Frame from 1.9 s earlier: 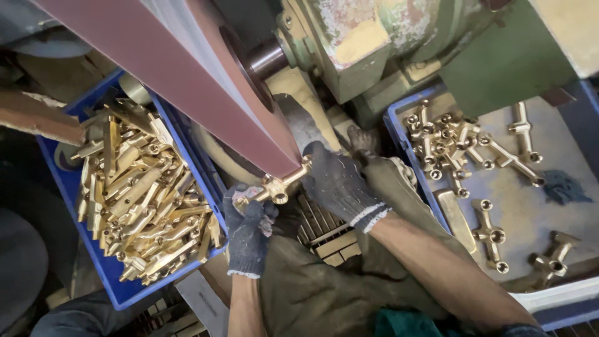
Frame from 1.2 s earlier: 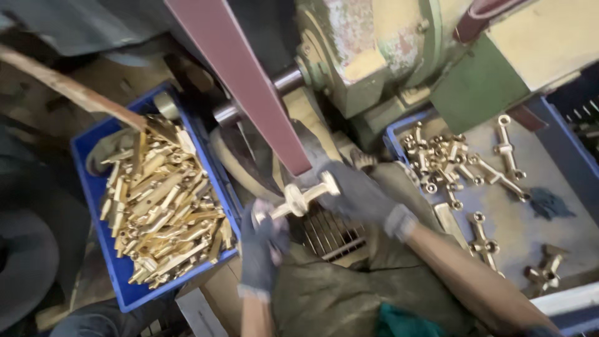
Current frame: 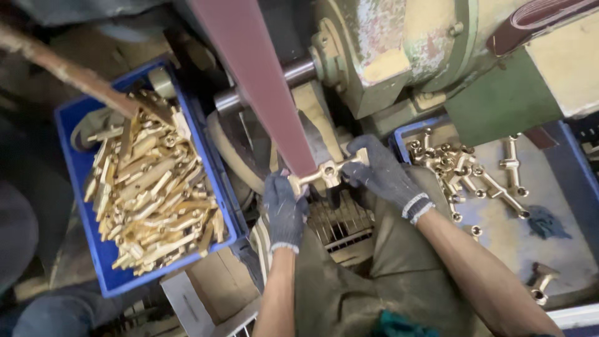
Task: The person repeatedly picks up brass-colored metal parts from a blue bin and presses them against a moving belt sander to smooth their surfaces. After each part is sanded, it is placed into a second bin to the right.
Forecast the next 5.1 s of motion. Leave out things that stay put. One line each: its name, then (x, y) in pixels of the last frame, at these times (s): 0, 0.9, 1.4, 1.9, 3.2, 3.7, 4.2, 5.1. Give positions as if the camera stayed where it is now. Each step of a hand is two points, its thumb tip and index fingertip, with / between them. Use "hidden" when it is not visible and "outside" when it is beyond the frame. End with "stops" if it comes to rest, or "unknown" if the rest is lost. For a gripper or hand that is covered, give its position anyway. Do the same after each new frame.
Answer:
brass cross-shaped faucet body: (328, 172) (329, 175) (329, 176) (323, 230) (288, 191) (289, 194) (297, 183) (454, 157)
small pink rag: (299, 190) (294, 192) (302, 194) (285, 250) (275, 220) (277, 211) (277, 227) (318, 268)
left hand: (281, 178)/(289, 175) (279, 173)/(287, 172) (285, 178)/(292, 176) (301, 252)/(289, 235) (269, 189)/(271, 187) (270, 186)/(267, 178) (260, 198)/(275, 201) (323, 258)/(307, 235)
right hand: (347, 166)/(352, 151) (345, 167)/(351, 153) (342, 159)/(346, 160) (354, 233)/(354, 197) (321, 180)/(325, 168) (324, 177)/(329, 161) (329, 184)/(341, 171) (516, 191)/(514, 196)

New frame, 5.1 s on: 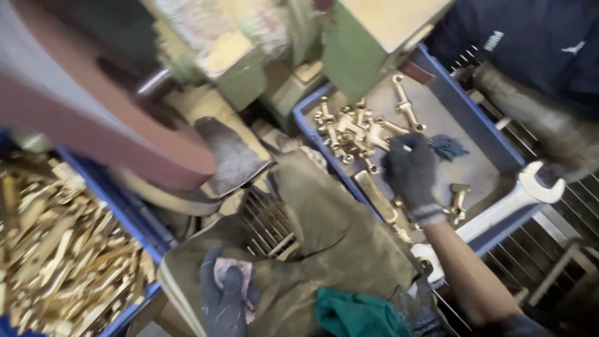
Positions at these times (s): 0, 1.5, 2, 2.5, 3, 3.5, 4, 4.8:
brass cross-shaped faucet body: (402, 210) (293, 254) (218, 185) (214, 175) (215, 178) (221, 175) (204, 177) (230, 241)
small pink rag: (234, 277) (220, 288) (175, 207) (185, 203) (193, 209) (208, 213) (158, 205) (193, 259)
left hand: (232, 266)/(217, 247) (219, 288)/(238, 266) (174, 211)/(179, 201) (174, 201)/(186, 192) (169, 204)/(177, 197) (189, 200)/(194, 197) (155, 206)/(167, 198) (210, 265)/(195, 248)
right hand: (392, 138)/(395, 143) (320, 263)/(316, 232) (230, 177)/(233, 160) (228, 164)/(232, 151) (228, 165)/(233, 153) (229, 155)/(239, 163) (220, 168)/(221, 149) (255, 234)/(242, 202)

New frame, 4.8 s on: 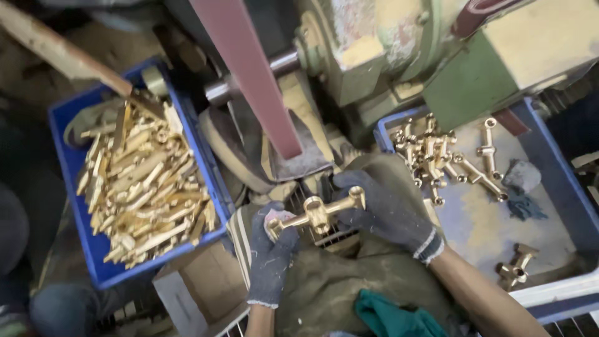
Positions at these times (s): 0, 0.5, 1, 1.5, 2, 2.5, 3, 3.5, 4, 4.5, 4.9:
brass cross-shaped faucet body: (316, 214) (285, 173) (289, 158) (289, 181) (279, 170) (285, 173) (327, 231) (320, 228) (317, 163) (313, 160) (312, 158)
small pink rag: (277, 220) (253, 186) (257, 199) (260, 210) (265, 199) (264, 204) (284, 262) (269, 238) (277, 170) (290, 186) (285, 176)
left hand: (291, 230)/(280, 212) (267, 188)/(255, 175) (296, 153)/(297, 151) (261, 179)/(267, 178) (263, 183)/(253, 171) (254, 167)/(264, 169) (268, 251)/(274, 238) (267, 242)/(268, 223) (271, 168)/(278, 161) (278, 171)/(283, 167) (271, 164)/(278, 163)
right hand: (345, 215)/(343, 183) (313, 165)/(320, 155) (308, 158)/(312, 148) (303, 169)/(308, 168) (311, 162)/(317, 144) (306, 164)/(313, 156) (359, 218)/(355, 207) (349, 226)/(349, 207) (335, 157)/(341, 136) (326, 147)/(327, 149) (326, 148)/(331, 144)

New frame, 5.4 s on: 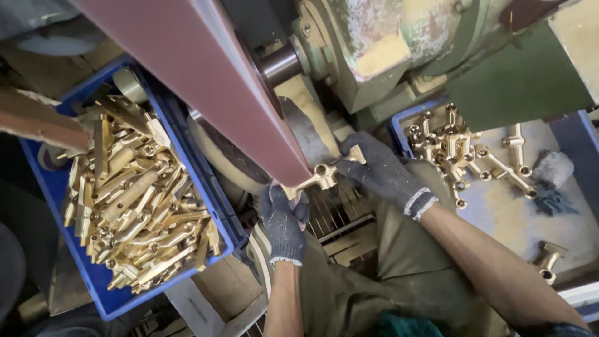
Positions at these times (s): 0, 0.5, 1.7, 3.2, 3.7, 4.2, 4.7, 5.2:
brass cross-shaped faucet body: (323, 175) (338, 233) (295, 199) (293, 191) (295, 197) (375, 271) (351, 286) (324, 173)
small pink rag: (295, 199) (293, 242) (274, 229) (272, 228) (277, 231) (317, 310) (303, 295) (278, 187)
left hand: (276, 185)/(284, 179) (302, 249)/(297, 235) (269, 190)/(273, 192) (265, 193)/(266, 191) (266, 196)/(270, 191) (325, 306)/(311, 284) (292, 292)/(294, 269) (276, 193)/(279, 179)
right hand: (340, 165)/(347, 152) (365, 235)/(359, 207) (314, 186)/(323, 176) (321, 182)/(325, 167) (322, 185)/(327, 172) (385, 280)/(360, 257) (391, 299)/(369, 268) (339, 176)/(347, 153)

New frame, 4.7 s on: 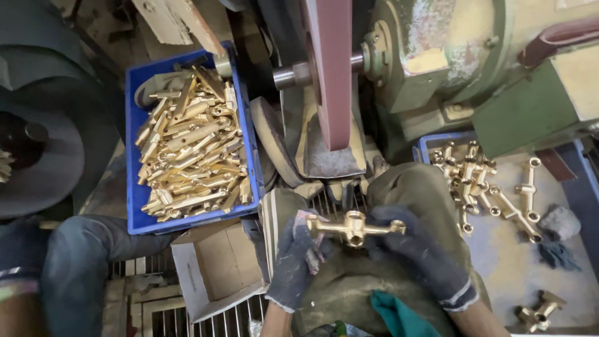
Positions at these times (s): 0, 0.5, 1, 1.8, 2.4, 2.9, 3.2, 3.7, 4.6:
brass cross-shaped faucet body: (355, 228) (353, 148) (351, 156) (349, 157) (351, 198) (321, 167) (320, 164) (314, 179) (318, 173)
small pink rag: (310, 236) (314, 149) (325, 172) (321, 174) (313, 203) (297, 190) (296, 193) (285, 200) (290, 198)
left hand: (302, 227)/(308, 215) (311, 151)/(316, 145) (317, 161)/(319, 159) (310, 156)/(315, 156) (324, 205)/(320, 193) (301, 169)/(297, 161) (295, 162)/(299, 163) (291, 173)/(297, 174) (288, 165)/(298, 172)
right hand: (388, 230)/(374, 213) (364, 154)/(375, 138) (363, 149)/(369, 150) (362, 151)/(373, 149) (374, 199)/(375, 175) (349, 164)/(355, 154) (346, 162)/(353, 156) (338, 170)/(344, 172) (341, 165)/(346, 170)

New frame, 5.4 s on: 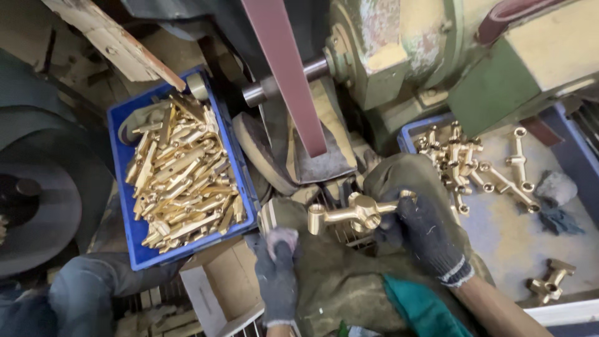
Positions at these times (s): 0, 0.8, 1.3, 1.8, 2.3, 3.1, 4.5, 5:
brass cross-shaped faucet body: (364, 213) (331, 154) (333, 160) (330, 158) (330, 206) (297, 169) (308, 162) (448, 159)
small pink rag: (282, 242) (305, 171) (308, 173) (306, 186) (295, 213) (278, 195) (281, 198) (316, 211)
left hand: (289, 239)/(288, 232) (294, 160)/(299, 159) (294, 166)/(301, 164) (299, 161)/(303, 155) (304, 217)/(296, 201) (275, 166)/(281, 168) (287, 176)/(292, 172) (322, 210)/(311, 191)
right hand: (401, 199)/(382, 210) (347, 143)/(349, 144) (350, 146)/(350, 142) (347, 140)/(353, 144) (350, 199)/(347, 174) (319, 159)/(323, 155) (333, 159)/(341, 159) (457, 175)/(460, 178)

